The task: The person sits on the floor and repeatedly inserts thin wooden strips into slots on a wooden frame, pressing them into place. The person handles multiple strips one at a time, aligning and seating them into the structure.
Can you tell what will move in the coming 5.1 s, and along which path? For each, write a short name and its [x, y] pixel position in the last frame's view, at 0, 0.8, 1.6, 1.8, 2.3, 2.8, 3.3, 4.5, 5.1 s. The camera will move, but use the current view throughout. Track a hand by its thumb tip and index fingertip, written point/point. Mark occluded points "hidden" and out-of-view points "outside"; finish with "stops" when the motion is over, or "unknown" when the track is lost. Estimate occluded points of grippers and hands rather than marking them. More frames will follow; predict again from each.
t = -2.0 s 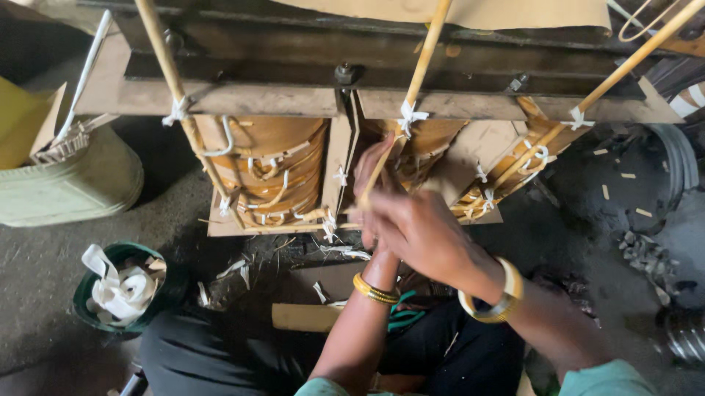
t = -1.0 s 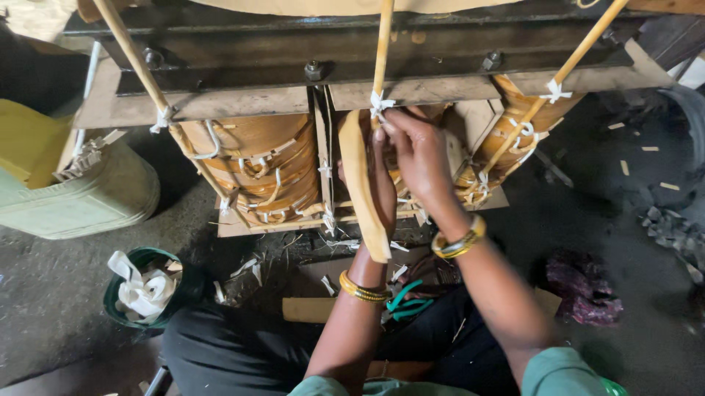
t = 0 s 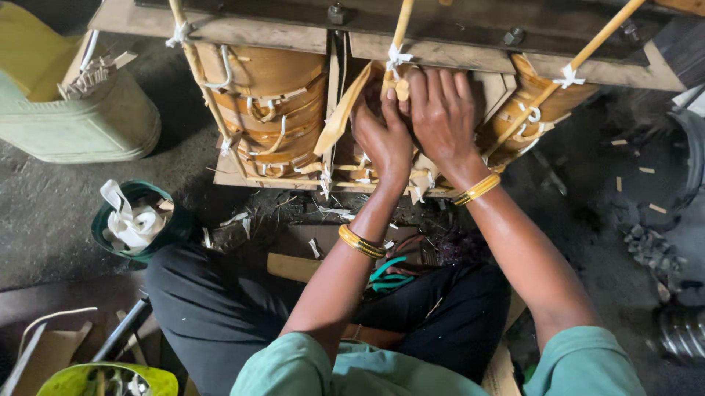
tan paper strip: [345, 108] [424, 99] [385, 95] [377, 94] [323, 143] [341, 130] [333, 113] [428, 89] [407, 74]
left hand: [388, 95]/[373, 76] [393, 99]/[380, 71] [392, 115]/[383, 94] [361, 125]/[385, 110] [373, 102]/[383, 100] [377, 107]/[377, 98] [381, 89]/[378, 83] [390, 83]/[384, 69] [393, 97]/[385, 79]
right hand: [403, 92]/[415, 79] [433, 121]/[450, 101] [368, 133]/[370, 127] [335, 119]/[350, 124] [381, 86]/[392, 81] [379, 82]/[391, 80] [408, 99]/[405, 76] [438, 115]/[444, 103] [390, 100]/[404, 103]

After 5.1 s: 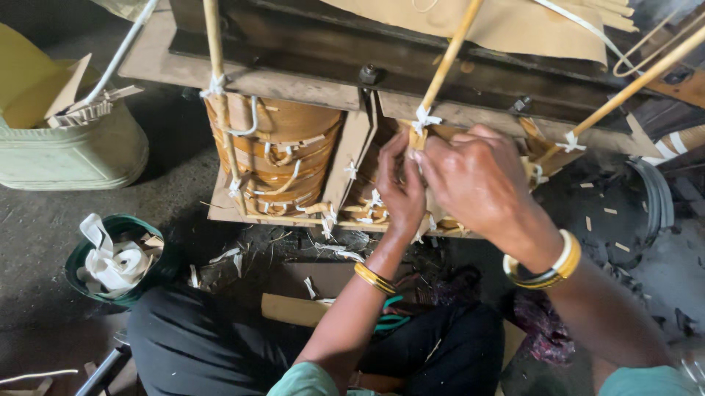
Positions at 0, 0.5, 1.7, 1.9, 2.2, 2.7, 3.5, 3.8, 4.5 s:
tan paper strip: [432, 133] [347, 163] [351, 157] [391, 139] [353, 144] [363, 149] [422, 140] [427, 143] [459, 159]
left hand: [412, 150]/[405, 133] [397, 141]/[402, 150] [391, 139]/[399, 136] [384, 132]/[393, 130] [390, 159]/[390, 132] [391, 170]/[387, 138] [407, 132]/[405, 131] [412, 132]/[411, 124] [419, 136]/[417, 125]
right hand: [420, 160]/[433, 163] [416, 173]/[423, 158] [414, 149]/[422, 123] [412, 148]/[416, 123] [411, 145]/[416, 139] [411, 154]/[420, 135] [419, 158]/[431, 135] [425, 163]/[436, 142] [463, 175]/[472, 164]

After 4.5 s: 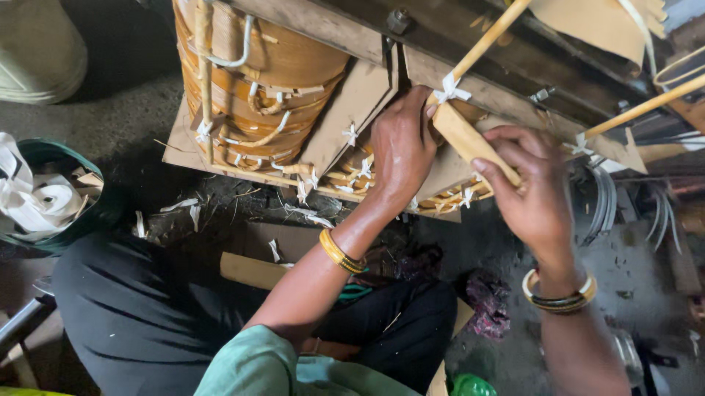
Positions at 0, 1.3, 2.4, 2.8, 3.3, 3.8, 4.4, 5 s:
tan paper strip: [471, 143] [371, 116] [435, 134] [408, 129] [379, 109] [367, 106] [401, 110] [408, 122]
left hand: [430, 108]/[431, 95] [395, 118]/[396, 115] [406, 137]/[405, 107] [415, 134]/[406, 117] [390, 115]/[401, 122] [383, 132]/[379, 131] [390, 123]/[399, 110] [395, 126]/[400, 111]
right hand: [474, 162]/[486, 152] [413, 106]/[425, 110] [426, 141]/[448, 136] [398, 157]/[404, 154] [419, 119]/[439, 114] [400, 103]/[410, 114] [414, 123]/[419, 110] [408, 140]/[425, 122]

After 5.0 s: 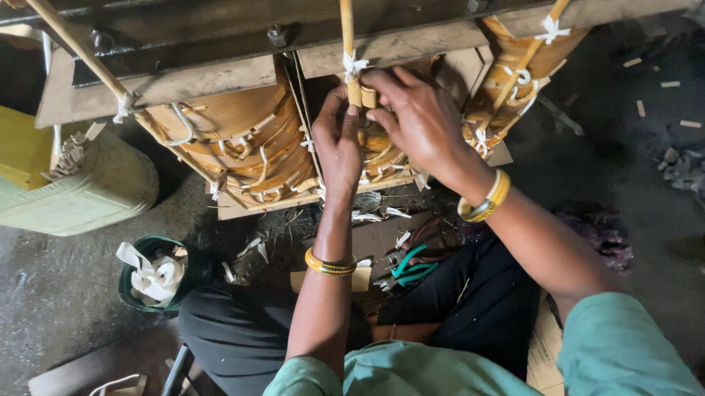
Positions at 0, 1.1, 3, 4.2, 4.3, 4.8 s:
tan paper strip: [363, 97] [353, 94] [328, 90] [359, 86] stops
left hand: [356, 106]/[356, 90] [378, 134]/[369, 121] [328, 104]/[331, 93] [352, 93]/[363, 86] [352, 91]/[362, 80] [353, 97]/[359, 78]
right hand: [370, 114]/[375, 89] [337, 123]/[339, 109] unknown

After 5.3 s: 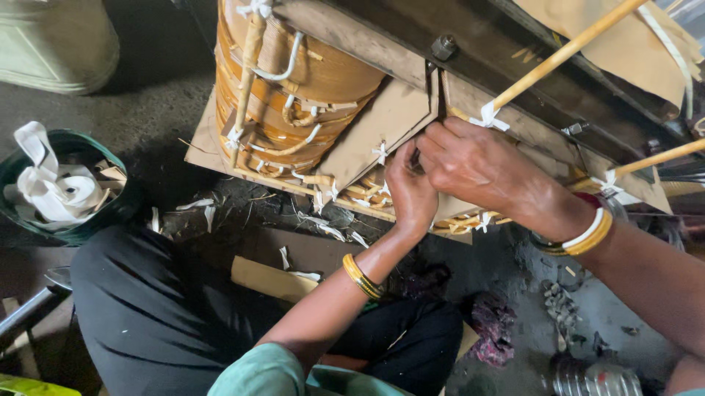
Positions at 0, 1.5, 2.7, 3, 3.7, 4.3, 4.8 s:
tan paper strip: hidden hidden [395, 324] [419, 352] [427, 370] [392, 363] [384, 350]
left hand: [431, 158]/[423, 138] [322, 230]/[330, 216] [359, 296]/[367, 295] [382, 318]/[390, 323] [393, 350]/[394, 345] [366, 357]/[370, 345] [342, 332]/[353, 335]

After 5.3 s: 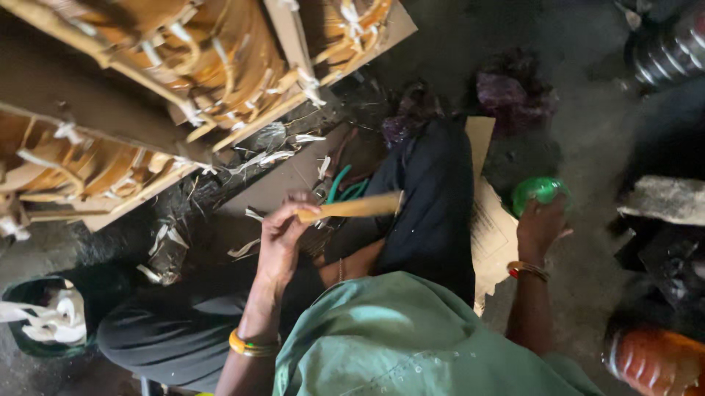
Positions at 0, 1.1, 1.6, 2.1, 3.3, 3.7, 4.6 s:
tan paper strip: [352, 207] [361, 176] [347, 145] [330, 92] [353, 108] [352, 58] [338, 83]
left hand: [310, 216]/[316, 210] [342, 142]/[335, 128] [323, 97]/[319, 92] [316, 89]/[317, 79] [317, 108]/[319, 82] [319, 89]/[319, 77] [322, 93]/[320, 71]
right hand: [533, 199]/[554, 192] [364, 145]/[363, 132] [328, 91]/[323, 83] [324, 97]/[318, 80] [339, 89]/[338, 99] [361, 66]/[342, 76] [337, 88]/[332, 68]

